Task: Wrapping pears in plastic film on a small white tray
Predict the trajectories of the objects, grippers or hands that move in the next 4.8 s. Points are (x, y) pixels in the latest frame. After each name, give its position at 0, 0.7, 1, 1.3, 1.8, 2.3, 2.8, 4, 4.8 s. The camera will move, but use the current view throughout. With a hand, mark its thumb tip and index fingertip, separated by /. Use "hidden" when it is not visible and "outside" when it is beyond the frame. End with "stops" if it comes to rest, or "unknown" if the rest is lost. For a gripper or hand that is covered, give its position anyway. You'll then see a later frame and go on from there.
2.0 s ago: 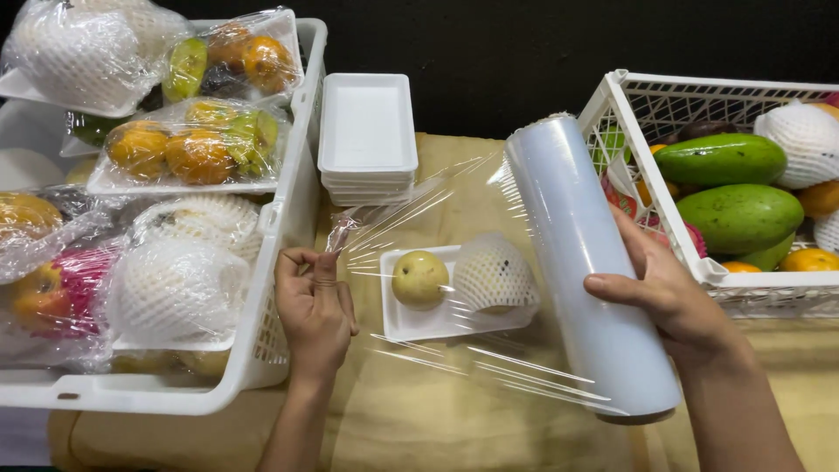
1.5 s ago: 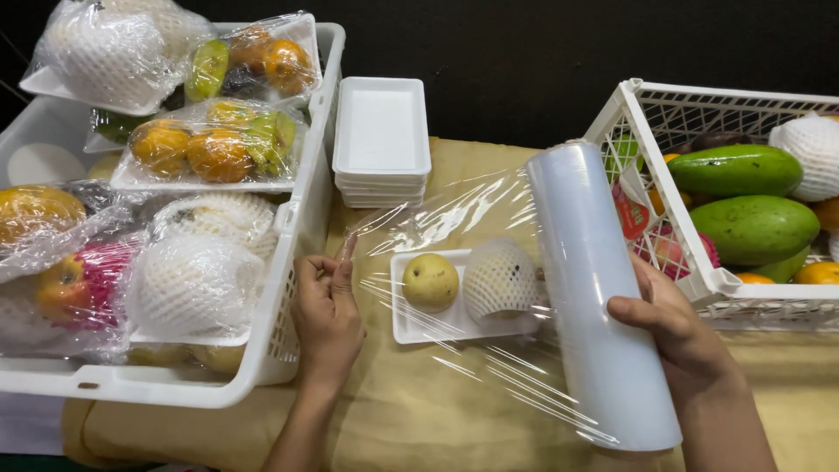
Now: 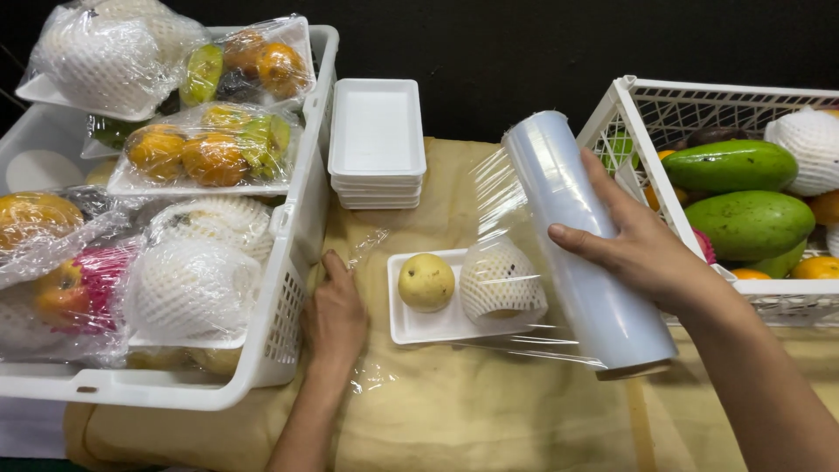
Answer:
roll of plastic film: (587, 244) (587, 278) (587, 277) (586, 277) (573, 276) (573, 276) (573, 276) (572, 279) (530, 295)
small white tray with two pears: (464, 292) (464, 292) (464, 292) (464, 292) (461, 291) (461, 290) (466, 286) (459, 273) (447, 247)
left hand: (353, 273)/(338, 272) (356, 280)/(338, 258) (363, 275)/(369, 277) (373, 277)/(352, 248) (430, 294)/(382, 263) (422, 298)/(391, 257) (399, 287)/(384, 249) (414, 250)/(408, 237) (366, 224)/(386, 212)
right hand: (556, 230)/(583, 150) (571, 244)/(577, 213) (570, 250)/(575, 210) (576, 249)/(581, 207) (514, 260)/(526, 235) (497, 280)/(514, 243) (503, 279)/(519, 247) (579, 262)/(583, 232) (556, 275)/(534, 222)

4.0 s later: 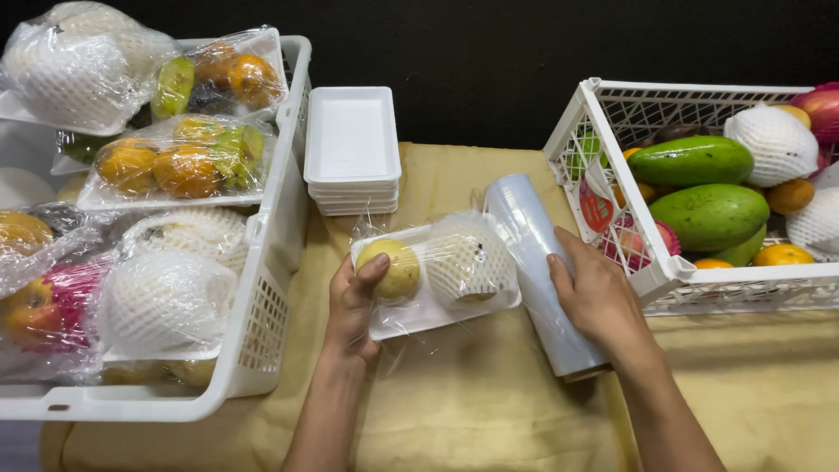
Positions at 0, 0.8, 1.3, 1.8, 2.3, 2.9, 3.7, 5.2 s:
roll of plastic film: (547, 275) (507, 293) (474, 300) (445, 325) (406, 337) stops
small white tray with two pears: (435, 274) (420, 249) (430, 231) (457, 239) (488, 244) (499, 255) (485, 265) (491, 256)
left hand: (390, 253)/(385, 242) (340, 230)/(361, 218) (331, 220)/(359, 205) (366, 225)/(393, 211) (406, 225)/(427, 220) (432, 238)/(441, 232) (343, 241)/(440, 224) (378, 281)/(392, 262)
right hand: (552, 259)/(556, 230) (531, 273)/(509, 222) (480, 274)/(486, 267) (488, 236)/(483, 236) (525, 218)/(500, 223) (615, 179)/(543, 182) (550, 217)/(523, 182) (576, 207)/(530, 183)

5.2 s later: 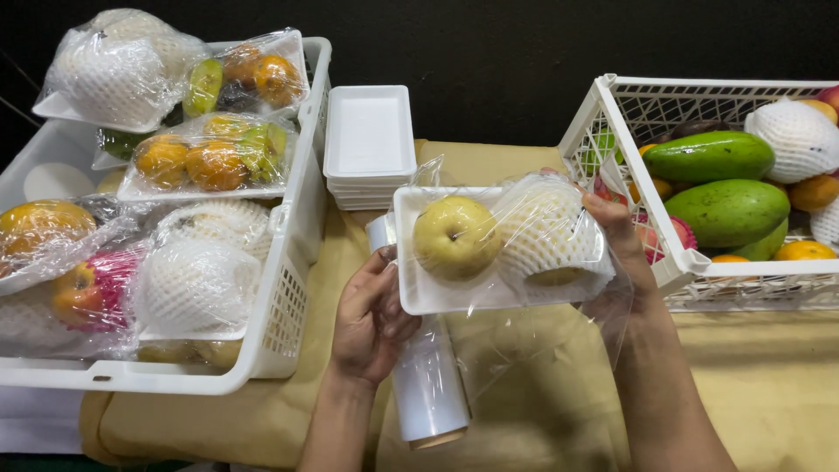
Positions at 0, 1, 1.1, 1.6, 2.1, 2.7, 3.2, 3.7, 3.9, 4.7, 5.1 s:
roll of plastic film: (416, 326) (457, 324) (455, 324) (412, 326) (408, 330) (441, 323) (468, 319) stops
small white tray with two pears: (502, 245) (449, 254) (459, 248) (514, 235) (577, 218) (572, 220) (540, 225) (546, 225) (544, 227) (513, 225) (530, 216)
left hand: (392, 268)/(405, 250) (467, 238)/(416, 228) (466, 251)/(402, 236) (396, 269)/(370, 249) (396, 273)/(353, 249) (470, 259)/(472, 253) (475, 239)/(439, 224) (341, 300)/(293, 261) (444, 319)/(375, 248) (390, 247)/(437, 205) (465, 289)/(433, 256)
right hand: (587, 197)/(542, 175) (527, 192)/(468, 200) (547, 187)/(484, 198) (611, 185)/(566, 196) (686, 179)/(646, 183) (687, 169)/(608, 161) (637, 190)/(567, 179) (641, 184)/(573, 167) (634, 188)/(566, 171) (598, 183)/(548, 176) (628, 189)/(571, 180)

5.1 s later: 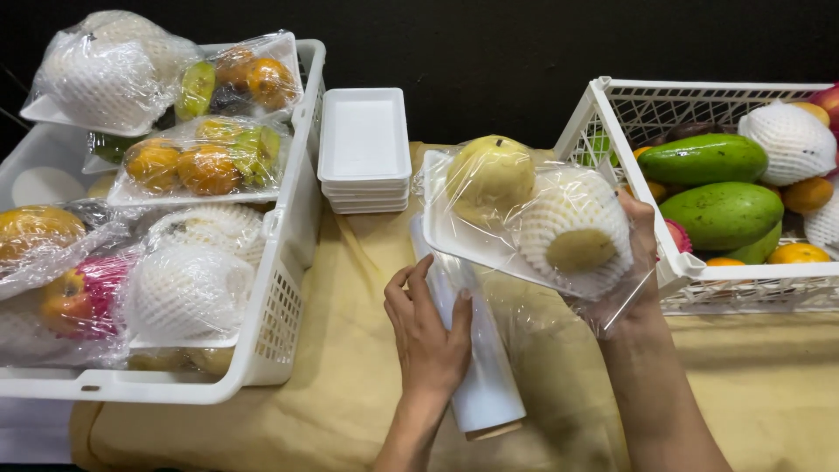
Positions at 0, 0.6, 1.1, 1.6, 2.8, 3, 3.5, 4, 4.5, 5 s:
roll of plastic film: (467, 323) (425, 316) (378, 273) (364, 268) (384, 260) (394, 265) (504, 243) (525, 269) (524, 270) (550, 262)
small white tray with two pears: (527, 219) (599, 228) (550, 266) (492, 285) (420, 292) stops
left hand: (462, 293)/(430, 259) (418, 291)/(386, 262) (356, 253)/(354, 205) (319, 230)/(356, 202) (331, 257)/(342, 215) (373, 269)/(378, 215) (402, 288)/(382, 230) (414, 289)/(390, 235) (501, 282)/(489, 237) (502, 292)/(489, 245)
right hand: (624, 192)/(568, 183) (713, 191)/(680, 192) (619, 221)/(583, 187) (539, 246)/(535, 213) (363, 238)/(387, 199) (371, 239)/(395, 203) (479, 223)/(495, 141) (497, 250)/(514, 207) (516, 238)/(521, 204) (543, 237)/(526, 212)

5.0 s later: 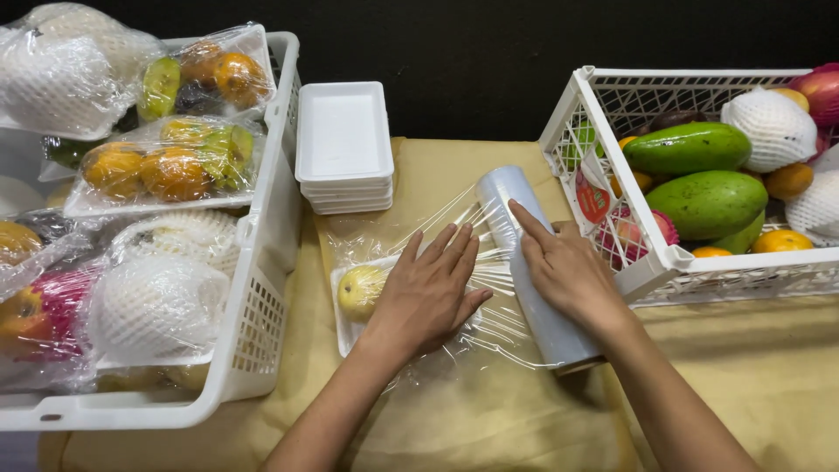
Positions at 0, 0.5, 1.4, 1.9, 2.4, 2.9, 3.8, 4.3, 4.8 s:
roll of plastic film: (537, 267) (550, 266) (558, 262) (557, 263) (550, 265) stops
left hand: (489, 292)/(475, 244) (526, 303)/(495, 231) (515, 318)/(501, 237) (517, 317)/(504, 249) (509, 310)/(499, 251) (530, 307)/(519, 270) (547, 352)/(526, 324) (520, 370)/(524, 356) (510, 387)/(514, 402)
right hand: (529, 235)/(511, 208) (534, 245)/(521, 215) (553, 248)/(536, 222) (543, 276)/(529, 269) (518, 282)/(541, 303) (540, 276)/(521, 262) (528, 274)/(519, 267) stops

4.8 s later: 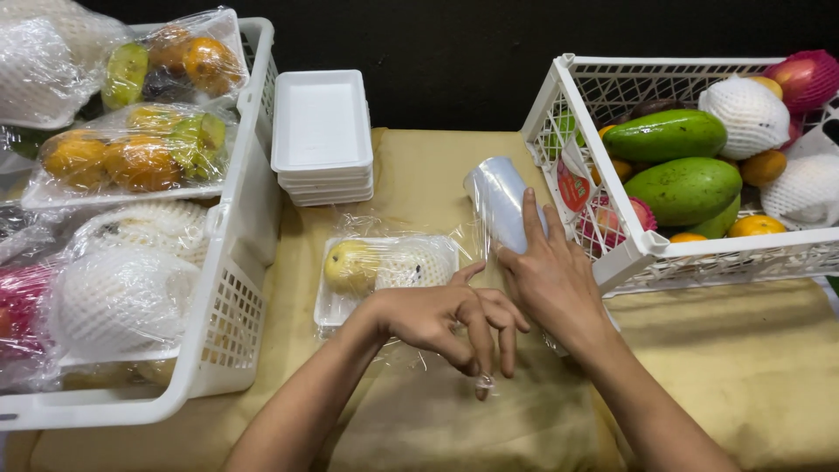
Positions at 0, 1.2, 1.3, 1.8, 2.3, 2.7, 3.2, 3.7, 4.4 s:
left hand: (488, 374)/(491, 389) (485, 268)/(479, 240) (484, 262)/(484, 232) (460, 233)/(464, 227) (478, 250)/(477, 220) (446, 213)/(453, 204) (453, 219)/(461, 192) (454, 201)/(461, 197) (443, 203)/(448, 183)
right hand: (507, 261)/(499, 261) (516, 272)/(519, 240) (510, 267)/(510, 235) (505, 244)/(508, 244) (500, 254)/(504, 222) (502, 219)/(503, 225) (487, 233)/(499, 203) (488, 214)/(494, 201) (474, 220)/(476, 168)

